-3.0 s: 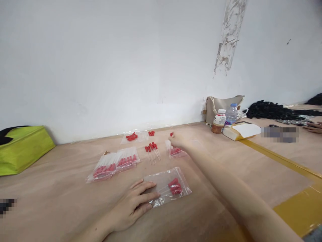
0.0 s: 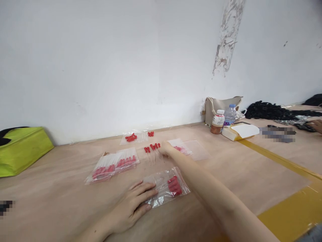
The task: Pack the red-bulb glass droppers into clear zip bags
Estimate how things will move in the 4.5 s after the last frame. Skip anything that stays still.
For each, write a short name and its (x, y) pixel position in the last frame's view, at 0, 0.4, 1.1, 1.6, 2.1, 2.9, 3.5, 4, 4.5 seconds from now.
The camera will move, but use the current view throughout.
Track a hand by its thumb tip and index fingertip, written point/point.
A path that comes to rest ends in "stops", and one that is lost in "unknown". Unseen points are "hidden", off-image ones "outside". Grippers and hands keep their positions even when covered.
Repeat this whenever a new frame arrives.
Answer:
clear zip bag of droppers: (167, 186) (167, 186) (165, 185) (164, 185) (167, 184) (187, 147) stops
clear zip bag: (195, 149) (195, 149) (195, 149) (195, 149) (195, 149) (197, 147) (197, 146) (168, 176) (154, 188)
red-bulb glass dropper: (160, 149) (190, 160) (171, 174) hidden hidden hidden hidden hidden hidden
left hand: (149, 205)/(160, 192) (150, 204)/(158, 186) (149, 204)/(157, 185) (149, 203)/(159, 187) (149, 203)/(159, 186) (147, 201)/(154, 182) (147, 201)/(155, 186) (145, 192)/(143, 168) (156, 208)/(164, 199)
right hand: (157, 147)/(157, 144) (187, 155)/(191, 147) (177, 170)/(180, 168) (176, 174)/(172, 178) (173, 171)/(174, 175) (191, 148)/(193, 150) (200, 146)/(201, 144) (170, 171)/(174, 171) (163, 152)/(157, 150)

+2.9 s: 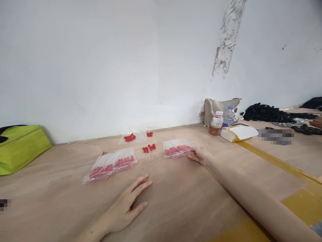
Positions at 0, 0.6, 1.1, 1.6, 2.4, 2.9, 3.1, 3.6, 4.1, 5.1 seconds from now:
clear zip bag: (195, 148) (195, 147) (165, 176) (151, 188) (155, 189) (155, 189) (155, 189) (155, 189) (157, 189) (160, 189)
small bunch of red-bulb droppers: (154, 151) (154, 151) (154, 151) (155, 150) (183, 160) (180, 167) (181, 168) (176, 173) (165, 184) (164, 192)
left hand: (144, 202)/(151, 183) (144, 202)/(152, 186) (142, 192)/(140, 168) (152, 208)/(161, 199) (154, 211)/(160, 188) (150, 205)/(158, 191) (149, 205)/(159, 193) (151, 204)/(157, 182) unknown
right hand: (190, 148)/(191, 151) (198, 147)/(199, 145) (168, 171)/(171, 172) (161, 153)/(155, 150) (180, 157)/(183, 144) (178, 162)/(183, 155) (179, 162)/(184, 155) (177, 168)/(180, 166) (174, 186)/(168, 181) (172, 184)/(172, 180)

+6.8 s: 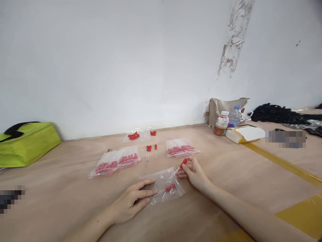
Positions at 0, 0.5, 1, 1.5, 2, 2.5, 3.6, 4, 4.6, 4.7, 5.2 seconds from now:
red-bulb glass dropper: (180, 168) (169, 181) hidden hidden hidden hidden hidden hidden hidden hidden hidden
red-bulb glass dropper: (156, 152) (156, 152) (156, 152) (156, 152) (156, 151) hidden (168, 181) hidden hidden hidden hidden
red-bulb glass dropper: (147, 153) (147, 153) (147, 153) (147, 153) (147, 153) (147, 153) (147, 153) (147, 153) (147, 153) (147, 153) (163, 146)
red-bulb glass dropper: (149, 153) (149, 153) (149, 153) (149, 153) (149, 153) (149, 153) (149, 153) (149, 153) (149, 153) (149, 153) (162, 150)
left hand: (148, 199)/(158, 191) (148, 199)/(155, 178) (148, 200)/(157, 186) (148, 200)/(158, 188) (148, 201)/(158, 189) (148, 201)/(156, 185) unknown
right hand: (181, 164)/(185, 161) (174, 180)/(175, 176) (172, 176)/(172, 181) (176, 176)/(178, 177) (156, 148)/(157, 145) unknown

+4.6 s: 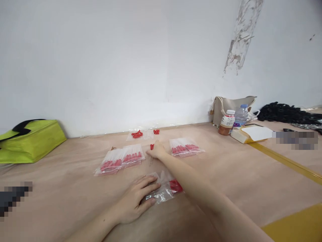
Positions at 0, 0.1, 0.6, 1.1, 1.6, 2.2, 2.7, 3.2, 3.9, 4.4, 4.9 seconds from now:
clear zip bag: (164, 188) (164, 188) (164, 188) (164, 188) (169, 183) stops
red-bulb glass dropper: (151, 152) (151, 151) (167, 145) (196, 159) (180, 169) (169, 179) (165, 177) (165, 177) (165, 177) (165, 177) hidden
red-bulb glass dropper: (153, 151) (153, 151) (166, 148) (170, 149) (170, 149) (170, 149) (170, 149) (166, 147) (188, 159) (188, 162) (176, 172)
right hand: (150, 152)/(155, 145) (152, 151)/(154, 146) (164, 145)/(165, 143) (195, 153)/(199, 148) (187, 164)/(187, 162) (179, 171)/(178, 173) (179, 152)/(177, 151) (166, 143)/(164, 139) (188, 155)/(191, 150) (188, 158)/(192, 154) (178, 174)/(181, 170)

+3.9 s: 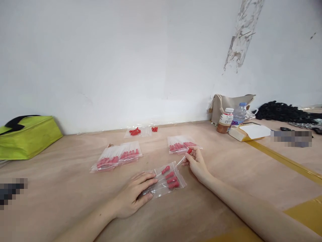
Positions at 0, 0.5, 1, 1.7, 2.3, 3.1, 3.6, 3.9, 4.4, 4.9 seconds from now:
clear zip bag: (165, 180) (165, 180) (165, 181) (165, 180) (163, 181) (158, 153) stops
red-bulb glass dropper: (185, 157) (185, 159) (173, 169) hidden hidden hidden hidden hidden hidden hidden
left hand: (151, 194)/(160, 181) (151, 194)/(160, 182) (151, 194)/(158, 176) (151, 194)/(161, 183) (167, 211)/(166, 182) (151, 164)/(154, 162) (151, 165)/(153, 165) stops
right hand: (185, 153)/(189, 147) (185, 156)/(189, 152) (175, 171)/(178, 167) (176, 172)/(175, 172) (186, 198)/(178, 179) (169, 159)/(170, 161) (163, 165)/(160, 162) (157, 163)/(157, 163) (158, 164)/(160, 162) (172, 160)/(172, 163)

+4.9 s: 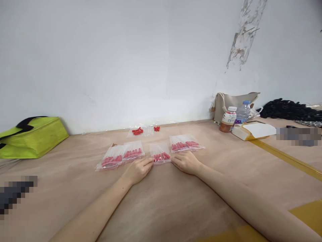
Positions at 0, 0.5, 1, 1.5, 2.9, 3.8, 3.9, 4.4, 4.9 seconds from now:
clear zip bag: (160, 153) (160, 153) (159, 154) (156, 156) (159, 155) (157, 149) (156, 148) (156, 147) (153, 146)
clear zip bag of droppers: (179, 143) (179, 143) (179, 143) (179, 143) (179, 143) (179, 143) (179, 144) (181, 141) (171, 153)
left hand: (152, 164)/(155, 163) (153, 164)/(155, 166) (158, 164)/(161, 162) (159, 167)/(161, 169) (149, 164)/(149, 167) (155, 155)/(161, 155) (155, 154)/(161, 153) (157, 163)/(161, 158) (157, 163)/(158, 155)
right hand: (174, 159)/(174, 162) (174, 159)/(175, 162) (169, 161)/(172, 165) (165, 166)/(165, 167) (173, 161)/(173, 163) (187, 153)/(182, 149) (187, 151)/(184, 150) (187, 146)/(186, 147) (178, 160)/(176, 163)

